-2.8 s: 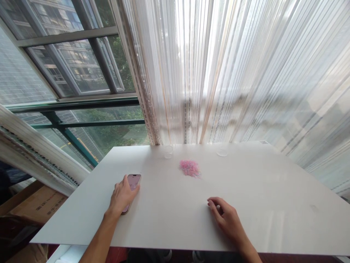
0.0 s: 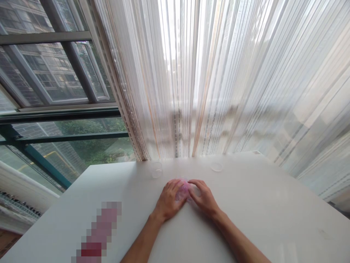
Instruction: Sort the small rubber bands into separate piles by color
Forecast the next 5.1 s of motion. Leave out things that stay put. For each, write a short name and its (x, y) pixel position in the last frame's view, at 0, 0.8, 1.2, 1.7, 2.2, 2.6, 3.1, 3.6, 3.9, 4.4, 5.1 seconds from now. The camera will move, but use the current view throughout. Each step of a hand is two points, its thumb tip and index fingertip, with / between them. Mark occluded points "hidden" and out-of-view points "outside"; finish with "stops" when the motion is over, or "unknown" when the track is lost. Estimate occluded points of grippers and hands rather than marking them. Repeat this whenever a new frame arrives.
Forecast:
small pink rubber band: hidden hidden hidden hidden hidden hidden hidden (183, 201) (184, 200) (186, 208) (187, 205)
left hand: (184, 195)/(185, 184) (181, 193)/(182, 187) (182, 193)/(184, 194) (182, 195)/(183, 196) (185, 193)/(187, 191) (179, 191)/(181, 187) (178, 189)/(180, 187) (180, 205)/(184, 201) (182, 201)/(183, 201) (184, 206)/(185, 209) (185, 207)/(186, 206)
right hand: (190, 190)/(187, 184) (189, 191)/(188, 187) (190, 188)/(189, 188) (198, 179)/(196, 180) (190, 189)/(188, 187) (189, 195)/(187, 188) (197, 186)/(194, 187) (198, 203)/(194, 204) (195, 193)/(190, 189) (190, 206)/(188, 202) (189, 207)/(187, 206)

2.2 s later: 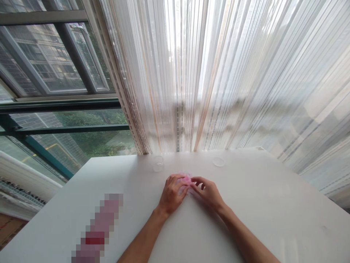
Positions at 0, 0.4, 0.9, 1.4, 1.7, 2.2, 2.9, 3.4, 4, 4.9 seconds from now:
small pink rubber band: hidden hidden hidden (185, 195) (185, 194) (187, 202) (188, 199) (187, 202) (187, 216) (186, 218)
left hand: (187, 187)/(188, 185) (180, 185)/(182, 181) (179, 183)/(181, 181) (181, 198)/(185, 194) (184, 195)/(185, 195) (186, 199)/(186, 202) (187, 201)/(188, 200) (184, 203)/(185, 204) (176, 202)/(182, 200) (179, 203)/(184, 202)
right hand: (192, 183)/(190, 181) (191, 189)/(188, 182) (198, 180)/(196, 181) (200, 197)/(196, 198) (197, 187)/(191, 183) (192, 200)/(190, 195) (191, 200)/(189, 199) (191, 203)/(190, 205) (190, 216)/(186, 218) (197, 197)/(195, 197)

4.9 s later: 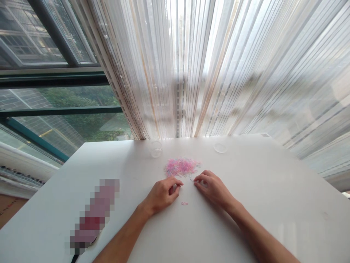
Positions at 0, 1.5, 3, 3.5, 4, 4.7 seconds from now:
small pink rubber band: hidden (187, 187) (186, 202) (186, 206) stops
left hand: (177, 189)/(182, 188) (185, 188)/(186, 189) (169, 178)/(168, 176) (169, 179)/(169, 176) (174, 175)/(174, 169) (173, 171)/(173, 171)
right hand: (196, 183)/(195, 183) (191, 189)/(190, 190) (188, 203)/(187, 205) (192, 204)/(189, 207) (191, 199)/(187, 202) (191, 192)/(187, 190)

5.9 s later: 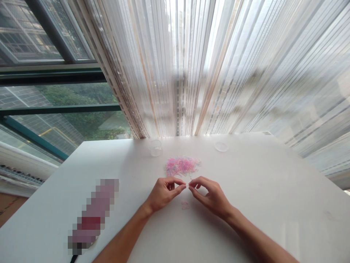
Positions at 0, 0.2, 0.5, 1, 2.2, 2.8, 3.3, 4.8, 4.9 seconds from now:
small pink rubber band: (187, 186) (187, 187) (187, 195) (186, 204) stops
small green rubber band: (190, 176) (190, 176) (190, 176) (190, 176) (192, 177) (191, 180) (188, 186) (206, 195) (210, 199)
left hand: (185, 186)/(185, 187) (184, 187)/(184, 187) (179, 183)/(180, 183) (176, 183)/(178, 183) (176, 183)/(179, 183) (181, 186)/(183, 182) (185, 189)/(187, 187) (181, 187)/(184, 183) (181, 187)/(184, 183)
right hand: (192, 188)/(191, 189) (192, 189)/(190, 191) (191, 196)/(189, 198) (189, 206)/(186, 207) (193, 178)/(192, 176) (191, 180)/(192, 183) (190, 186)/(191, 191) (207, 196)/(205, 198) (212, 201)/(209, 203)

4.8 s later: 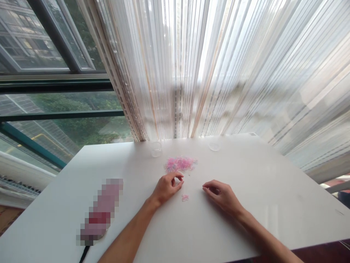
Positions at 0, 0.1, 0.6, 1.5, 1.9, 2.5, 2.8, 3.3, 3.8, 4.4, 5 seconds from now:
small green rubber band: (203, 188) (207, 192) (208, 194) stops
small green rubber band: hidden hidden hidden hidden hidden (196, 166) (196, 167) (185, 178) stops
left hand: (181, 183)/(183, 179) (181, 183)/(183, 180) (181, 180)/(182, 179) (173, 175)/(175, 175) (172, 174)/(173, 174) (175, 176)/(177, 176) (178, 177)/(179, 177) (184, 180)/(185, 179) stops
right hand: (203, 188)/(202, 191) (208, 193)/(206, 195) (210, 190)/(208, 197) (189, 173)/(183, 173) (201, 169)/(198, 167) (197, 168)/(197, 170) (198, 168)/(196, 169) (189, 179)/(188, 181) (189, 180)/(187, 178) (188, 180)/(187, 181) (188, 180)/(186, 181)

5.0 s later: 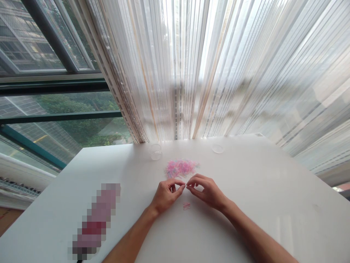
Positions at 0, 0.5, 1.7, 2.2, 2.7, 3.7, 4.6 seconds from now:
small green rubber band: (186, 186) (186, 186) (209, 201) (208, 202) (208, 202) (208, 202) hidden
small pale rubber band: hidden hidden hidden hidden hidden (199, 167) (188, 186)
right hand: (189, 187)/(187, 188) (191, 187)/(188, 189) (214, 202)/(211, 205) (212, 206)/(210, 206) (209, 199)/(207, 200) (201, 168)/(199, 169) (192, 186)/(191, 189)

